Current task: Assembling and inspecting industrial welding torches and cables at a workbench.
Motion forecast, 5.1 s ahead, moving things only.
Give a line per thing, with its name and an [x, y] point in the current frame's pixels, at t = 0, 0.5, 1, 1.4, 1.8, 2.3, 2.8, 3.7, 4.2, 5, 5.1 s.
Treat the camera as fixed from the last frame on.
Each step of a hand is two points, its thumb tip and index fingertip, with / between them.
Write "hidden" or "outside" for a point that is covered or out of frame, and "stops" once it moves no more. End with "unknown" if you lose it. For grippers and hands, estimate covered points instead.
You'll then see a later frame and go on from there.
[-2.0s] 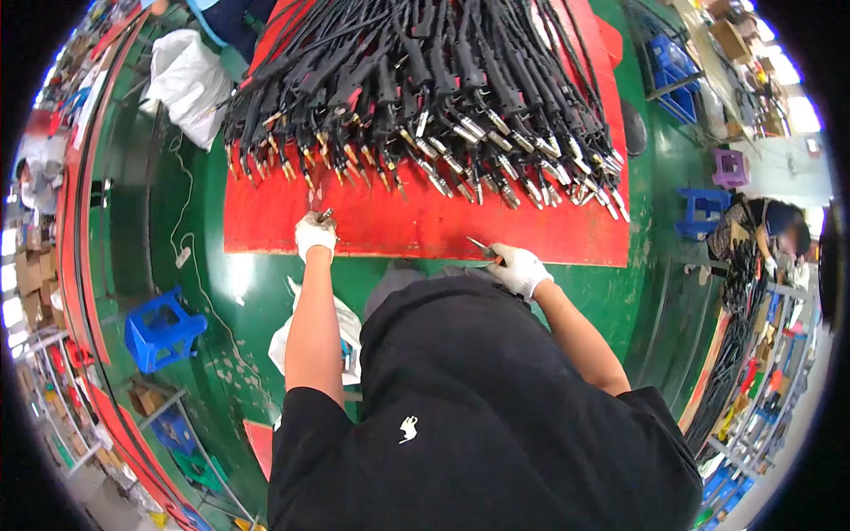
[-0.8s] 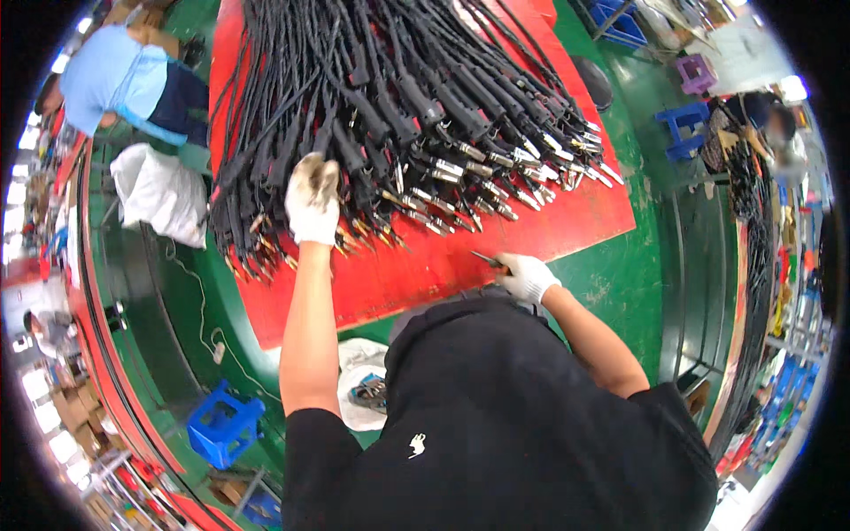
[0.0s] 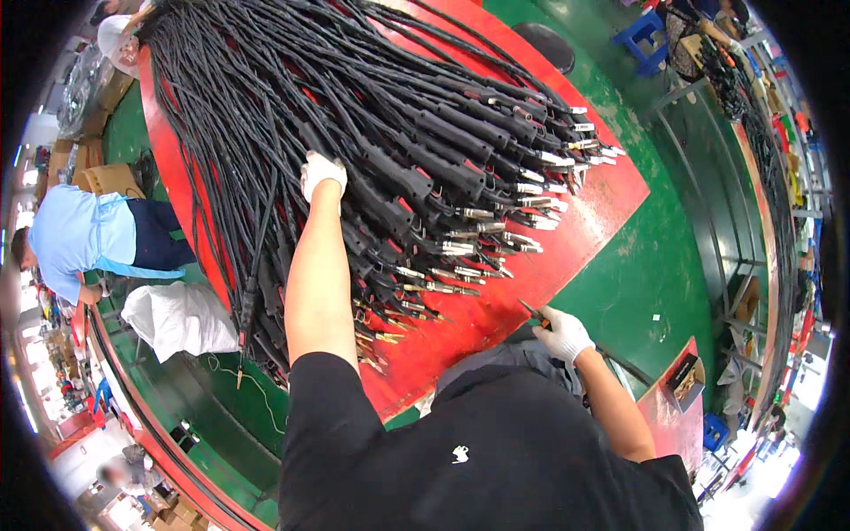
orange-handled needle-nose pliers: [538, 316] [515, 295] [342, 234] [333, 233] [337, 233] [325, 235] [406, 293] [458, 354] [471, 464] [465, 330] [474, 320]
black welding torch with cable: [313, 143] [282, 133] [254, 157] [257, 162] [261, 161] [263, 164] [238, 176] hidden hidden hidden hidden
silver torch nozzle: hidden [330, 188] [292, 204] [289, 211] [294, 212] [297, 220] [368, 270] [409, 347] [455, 476] hidden hidden
left hand: [339, 161]/[314, 154] [289, 141]/[300, 145] [255, 153]/[267, 159] [259, 157]/[268, 161] [265, 156]/[272, 160] [267, 163]/[282, 176] [241, 177]/[251, 199] [293, 382]/[301, 377] [432, 525]/[433, 517] [394, 409]/[393, 403] [393, 391]/[392, 384]
right hand: [540, 330]/[542, 314] [512, 313]/[507, 300] [344, 264]/[346, 259] [336, 265]/[337, 256] [340, 265]/[341, 257] [324, 259]/[331, 254] [407, 321]/[410, 314] [467, 377]/[467, 365] [483, 469]/[489, 464] [476, 355]/[472, 342] [482, 344]/[477, 331]

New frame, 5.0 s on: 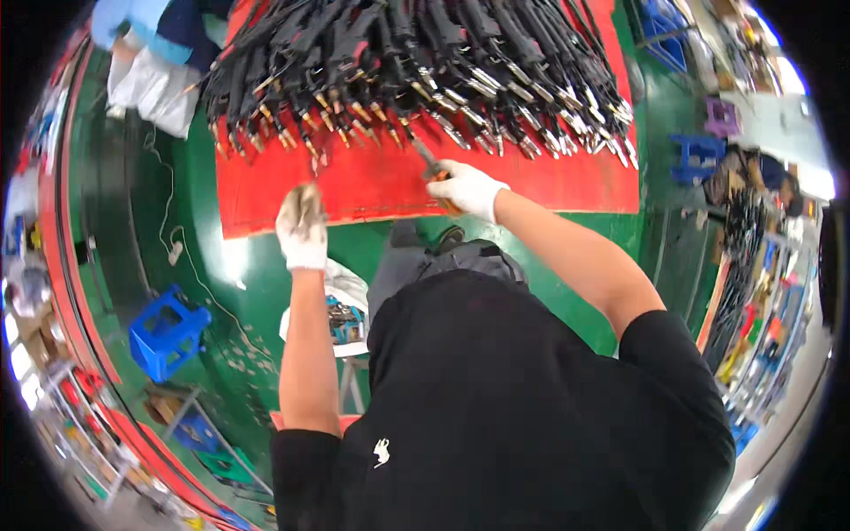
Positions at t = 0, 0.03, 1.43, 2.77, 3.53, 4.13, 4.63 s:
orange-handled needle-nose pliers: [434, 167] [448, 166] [421, 149] [443, 135] [469, 124] [456, 138] [524, 218]
black welding torch with cable: hidden hidden [369, 55] [387, 54] [401, 48] [394, 46] [400, 52]
silver torch nozzle: hidden hidden [401, 112] [420, 104] [434, 95] [423, 109] [510, 172]
left hand: [305, 200]/[308, 196] [322, 178]/[325, 173] [385, 102]/[377, 94] [414, 96]/[401, 100] [406, 75]/[399, 81] [412, 43]/[399, 70] [406, 76]/[390, 86]
right hand: [429, 196]/[428, 189] [441, 190]/[439, 183] [423, 168]/[424, 169] [439, 149]/[441, 144] [456, 140]/[454, 140] [458, 168]/[456, 166] [514, 229]/[512, 229]

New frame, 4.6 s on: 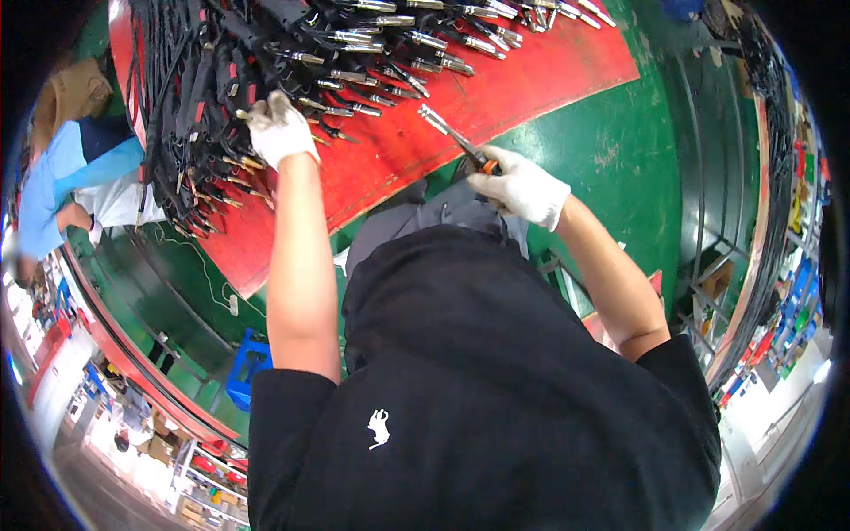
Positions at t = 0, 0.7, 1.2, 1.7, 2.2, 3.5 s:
orange-handled needle-nose pliers: [479, 159] [420, 208] [416, 182] [447, 172] [472, 158] [474, 158]
silver torch nozzle: [433, 118] [311, 226] [311, 283] [322, 283] [344, 270] [267, 271]
left hand: [279, 94]/[279, 107] [326, 224]/[326, 203] [331, 268]/[305, 273] [344, 270]/[309, 277] [355, 242]/[319, 249] [253, 297]/[237, 256]
right hand: [472, 180]/[475, 177] [431, 227]/[423, 213] [425, 205]/[425, 193] [453, 192]/[450, 181] [474, 179]/[471, 166] [475, 174]/[475, 163]

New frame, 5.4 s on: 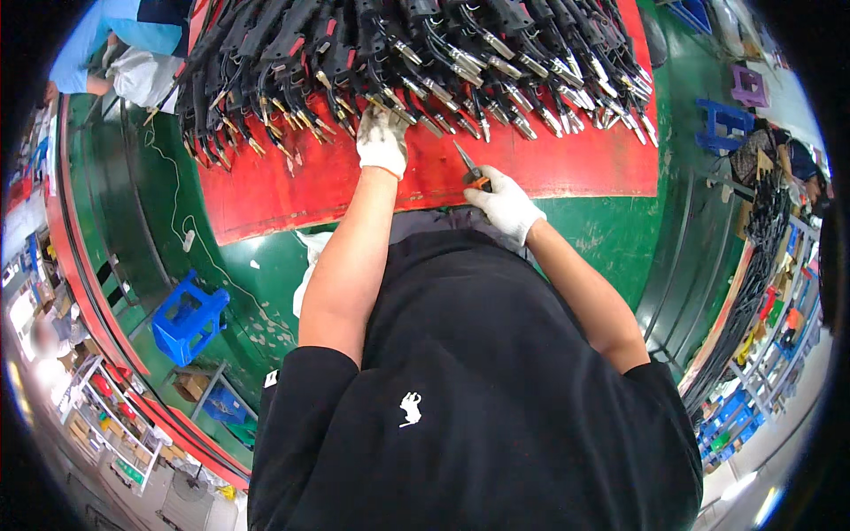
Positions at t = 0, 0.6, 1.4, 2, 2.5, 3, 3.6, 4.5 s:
orange-handled needle-nose pliers: [474, 174] [446, 159] [430, 150] [430, 153] [463, 189] [455, 187] [453, 163] [462, 186]
black welding torch with cable: [345, 56] [331, 64] [328, 59] [329, 59] [334, 55] [328, 64] stops
silver torch nozzle: hidden [391, 119] [387, 116] [392, 116] [432, 165] [412, 166] [412, 166] hidden
black welding torch with cable: hidden hidden hidden hidden hidden hidden [348, 74] [325, 89]
silver torch nozzle: hidden hidden hidden hidden [413, 126] [413, 126] [415, 127] [412, 157]
left hand: [377, 107]/[383, 100] [356, 88]/[366, 89] [353, 86]/[365, 82] [356, 83]/[371, 84] [338, 97]/[351, 101] [374, 133]/[380, 141] [390, 122]/[397, 125] [383, 121]/[380, 115]
right hand: [471, 192]/[471, 181] [445, 175]/[450, 165] [431, 167]/[434, 153] [427, 169]/[430, 169] [467, 205]/[469, 193] [470, 207]/[464, 194] [452, 180]/[453, 171] [465, 210]/[471, 204]

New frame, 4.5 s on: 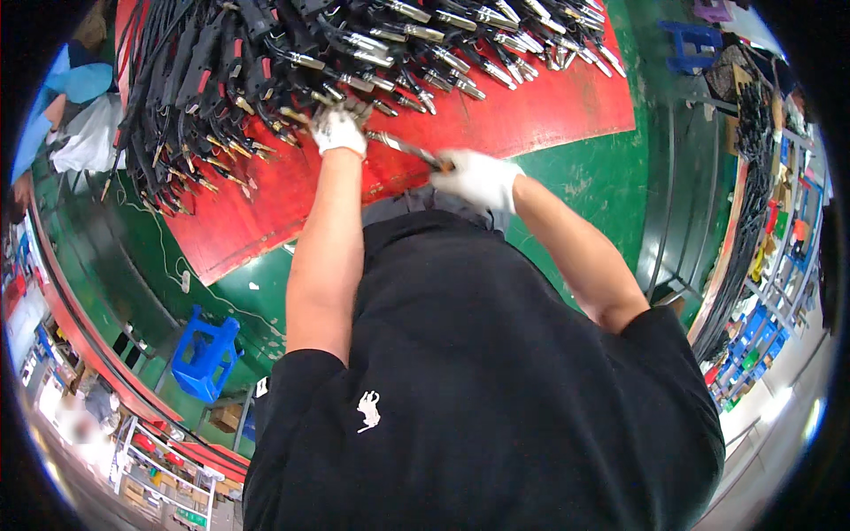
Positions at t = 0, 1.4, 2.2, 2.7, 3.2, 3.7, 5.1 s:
orange-handled needle-nose pliers: [436, 162] [481, 166] [433, 143] [434, 111] [418, 113] [369, 82] [425, 129]
black welding torch with cable: [256, 20] [256, 20] [256, 20] [256, 20] outside outside outside
silver torch nozzle: [307, 61] [307, 61] [307, 61] [307, 61] [335, 51] [303, 42] [389, 76]
left hand: [353, 106]/[350, 100] [389, 155]/[390, 143] [292, 292]/[285, 288] [318, 61]/[310, 49] [313, 13]/[296, 17] outside outside
right hand: [441, 185]/[448, 179] [480, 183]/[486, 172] [439, 159]/[441, 151] [430, 128]/[436, 114] [413, 128]/[418, 114] [364, 103]/[370, 90] [416, 146]/[420, 146]

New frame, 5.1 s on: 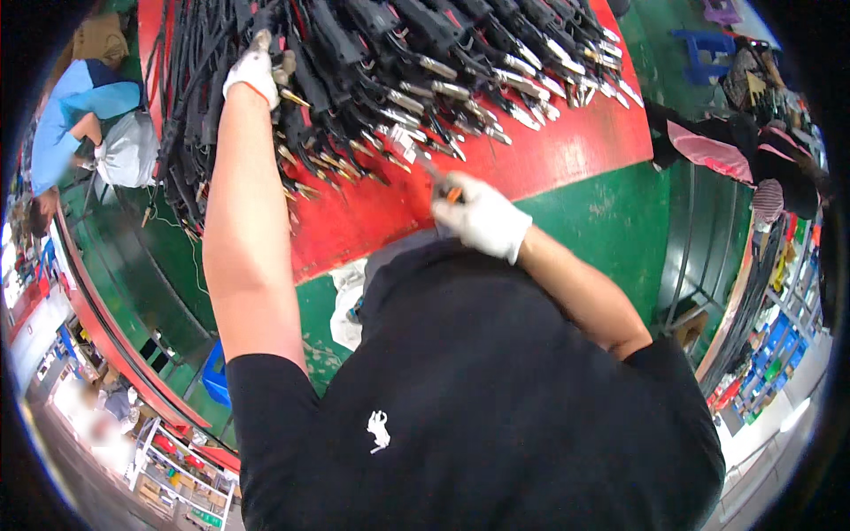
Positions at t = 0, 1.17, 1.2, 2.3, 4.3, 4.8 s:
orange-handled needle-nose pliers: [442, 185] [457, 196] [456, 190] [413, 159] [409, 176] [469, 202]
black welding torch with cable: [267, 29] [303, 82] stops
silver torch nozzle: [402, 142] [342, 266] [338, 275] hidden hidden hidden
black welding torch with cable: hidden hidden hidden hidden [295, 102] [313, 93]
silver torch nozzle: hidden hidden hidden hidden [367, 145] [432, 188]
left hand: [270, 37]/[278, 50] [352, 257]/[356, 256] [350, 271]/[355, 270] [313, 183]/[307, 165] [355, 111]/[343, 99] [347, 110]/[344, 109]
right hand: [436, 203]/[440, 200] [462, 216]/[461, 203] [460, 211]/[461, 197] [416, 179]/[421, 168] [434, 192]/[447, 198] [482, 218]/[478, 211]

